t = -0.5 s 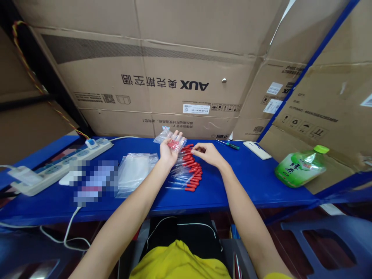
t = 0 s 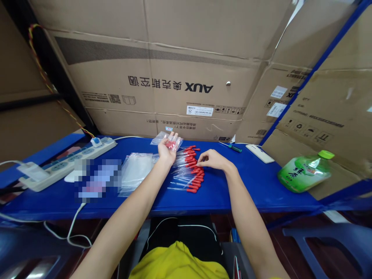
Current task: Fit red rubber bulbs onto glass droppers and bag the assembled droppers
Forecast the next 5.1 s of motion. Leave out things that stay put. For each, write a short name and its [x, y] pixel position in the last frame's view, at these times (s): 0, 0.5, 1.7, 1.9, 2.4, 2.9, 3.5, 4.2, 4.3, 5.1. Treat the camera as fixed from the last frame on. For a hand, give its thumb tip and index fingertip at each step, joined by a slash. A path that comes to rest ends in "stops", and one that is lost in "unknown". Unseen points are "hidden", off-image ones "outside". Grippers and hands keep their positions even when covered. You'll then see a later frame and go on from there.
clear zip bag: [167, 140] [168, 140] [183, 143] [186, 144] [186, 144] [195, 140] [200, 150] [190, 156] [191, 157] [191, 160]
glass dropper with red bulb: [189, 166] [192, 145] [185, 144] hidden hidden hidden hidden hidden hidden hidden
left hand: [170, 139]/[167, 133] [170, 137]/[169, 131] [189, 144]/[195, 136] [190, 143]/[197, 139] [186, 141]/[191, 139] [179, 132]/[191, 143] [192, 135]/[191, 138] [194, 137]/[193, 141] [194, 138]/[193, 142] [198, 143]/[197, 146]
right hand: [196, 166]/[199, 165] [202, 145]/[205, 144] [197, 149]/[196, 145] [197, 148]/[198, 148] [199, 144]/[198, 141] [211, 136]/[211, 138] [210, 136]/[212, 138] [197, 145]/[196, 141] [198, 145]/[197, 144] [197, 146]/[199, 149]

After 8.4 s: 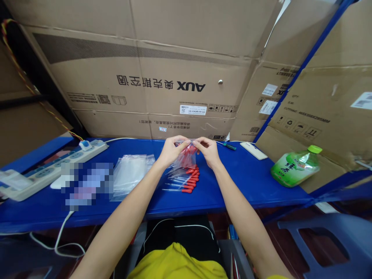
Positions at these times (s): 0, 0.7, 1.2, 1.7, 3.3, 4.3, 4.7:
clear zip bag: [186, 156] [189, 154] [189, 154] [191, 153] [206, 157] [215, 158] [215, 158]
clear zip bag: [131, 173] [131, 173] [131, 173] [131, 173] hidden [175, 138] [177, 138]
right hand: [194, 142]/[195, 144] [195, 141]/[197, 146] [193, 143]/[195, 147] [200, 138]/[200, 144] [208, 142]/[207, 139] [183, 148]/[184, 147] [188, 146]/[187, 143]

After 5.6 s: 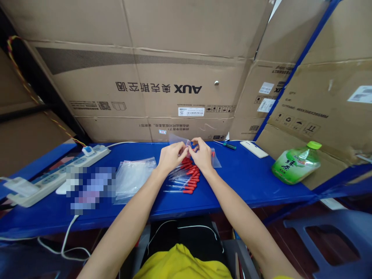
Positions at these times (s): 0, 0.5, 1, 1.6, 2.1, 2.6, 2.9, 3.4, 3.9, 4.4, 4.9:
clear zip bag: [179, 143] [188, 140] [173, 138] [159, 143] [154, 144] [154, 144] [164, 142] [165, 143] [152, 145] [152, 144] [161, 144]
glass dropper with red bulb: hidden hidden hidden [187, 170] [189, 163] [183, 143] [174, 151] [168, 147] [156, 146] [156, 144] hidden
glass dropper with red bulb: hidden hidden hidden hidden hidden hidden hidden hidden [181, 173] [182, 156] [170, 149]
left hand: [187, 149]/[183, 153] [184, 145]/[183, 152] [184, 141]/[183, 133] [163, 136]/[166, 138] [155, 137]/[160, 139] [153, 137]/[160, 137] [168, 139]/[171, 138] [171, 141]/[173, 139] [157, 140]/[159, 138] [153, 139]/[157, 138] [163, 141]/[167, 139]
right hand: [190, 147]/[191, 143] [196, 143]/[195, 141] [184, 150]/[189, 136] [195, 169]/[195, 167] [196, 159]/[197, 157] [191, 145]/[193, 143] [179, 155]/[179, 153] [180, 154]/[175, 152] [188, 172]/[192, 169] [190, 155]/[191, 156] [180, 156]/[178, 153]

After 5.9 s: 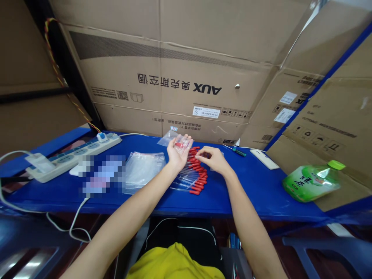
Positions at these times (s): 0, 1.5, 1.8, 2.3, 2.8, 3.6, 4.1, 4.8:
clear zip bag: [174, 140] [182, 143] [181, 142] [182, 142] [184, 143] [174, 141] stops
glass dropper with red bulb: [189, 159] [186, 147] [185, 146] [185, 145] [186, 146] hidden hidden hidden
glass dropper with red bulb: hidden hidden hidden hidden hidden hidden [187, 159] [189, 148]
left hand: [177, 138]/[180, 136] [187, 142]/[190, 139] [187, 142]/[191, 138] [188, 142]/[193, 137] [190, 144]/[194, 138] [178, 141]/[180, 135] [174, 138]/[176, 134] [174, 137]/[178, 133]
right hand: [196, 158]/[196, 158] [196, 151]/[196, 151] [196, 151]/[194, 150] [197, 151]/[195, 150] [198, 149]/[196, 149] [201, 153]/[198, 153] [192, 159]/[192, 158] [196, 151]/[194, 147]

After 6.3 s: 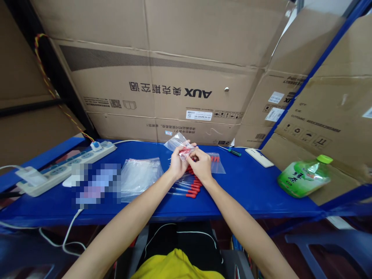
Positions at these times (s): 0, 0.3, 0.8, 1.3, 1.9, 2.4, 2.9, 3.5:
clear zip bag: [180, 145] [178, 144] [172, 142] [169, 143] [166, 142] [169, 144] [177, 145] [180, 145]
glass dropper with red bulb: hidden hidden [183, 163] [183, 163] [184, 160] [189, 146] [181, 148] [181, 147]
left hand: [185, 147]/[190, 139] [181, 146]/[185, 137] [176, 144]/[179, 135] [172, 143]/[175, 135] [169, 141]/[172, 134] [172, 143]/[175, 136] [183, 147]/[188, 138] [186, 149]/[192, 140]
right hand: [188, 155]/[190, 161] [187, 157]/[189, 159] [190, 164]/[190, 158] [190, 165]/[190, 162] [191, 161]/[191, 161] [199, 150]/[198, 151] [192, 153]/[189, 153] [194, 151]/[195, 152]

